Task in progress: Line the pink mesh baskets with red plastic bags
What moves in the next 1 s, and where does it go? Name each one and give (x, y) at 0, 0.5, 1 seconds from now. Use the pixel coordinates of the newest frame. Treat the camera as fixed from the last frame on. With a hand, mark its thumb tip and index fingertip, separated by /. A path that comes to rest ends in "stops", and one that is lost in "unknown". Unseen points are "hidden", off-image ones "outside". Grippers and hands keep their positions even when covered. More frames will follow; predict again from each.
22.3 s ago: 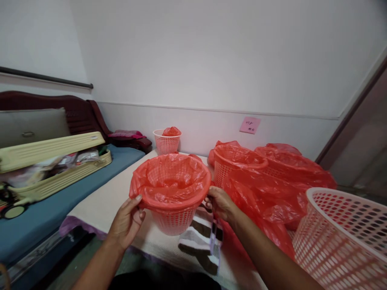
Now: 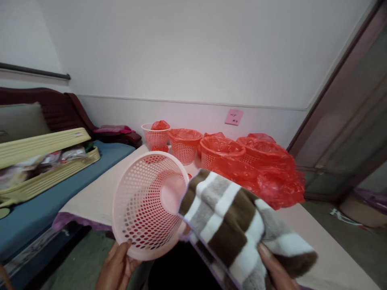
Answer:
unlined pink mesh basket: (152, 205) (152, 215) hidden
brown, grey and white striped towel: (239, 230) (199, 217) (190, 192)
right hand: (252, 249)/(246, 234) (203, 229)/(195, 211) (190, 199)/(187, 186)

